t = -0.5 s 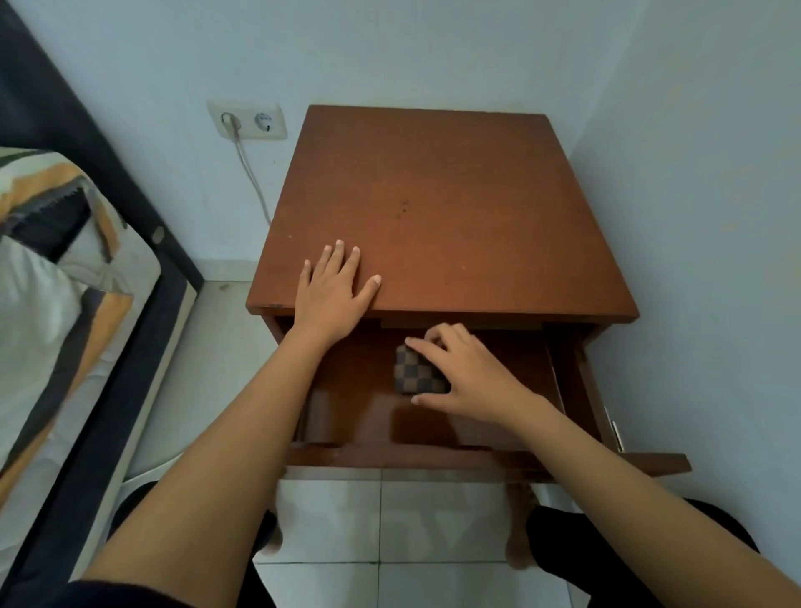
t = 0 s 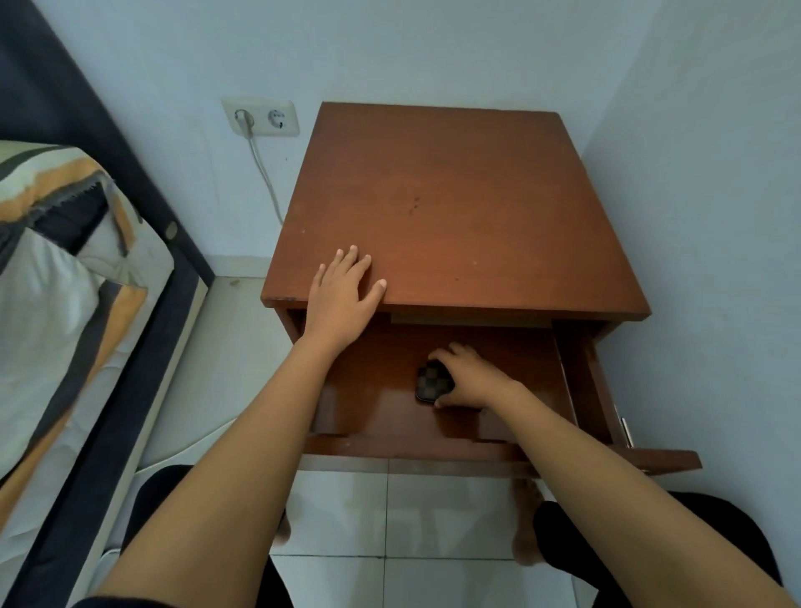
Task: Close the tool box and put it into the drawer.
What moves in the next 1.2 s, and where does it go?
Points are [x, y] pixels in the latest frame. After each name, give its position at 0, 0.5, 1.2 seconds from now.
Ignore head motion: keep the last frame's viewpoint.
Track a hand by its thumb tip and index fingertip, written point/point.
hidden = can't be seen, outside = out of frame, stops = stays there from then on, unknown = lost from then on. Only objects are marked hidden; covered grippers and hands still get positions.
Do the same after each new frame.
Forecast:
small brown checkered tool box: [437, 382] [454, 422] hidden
brown wooden drawer: [453, 404] [452, 412] [449, 365]
left hand: [382, 275]/[367, 251] [414, 445]/[407, 408] [397, 370]/[395, 342]
right hand: [434, 404]/[429, 355] [458, 449]/[455, 423] [468, 369]/[473, 342]

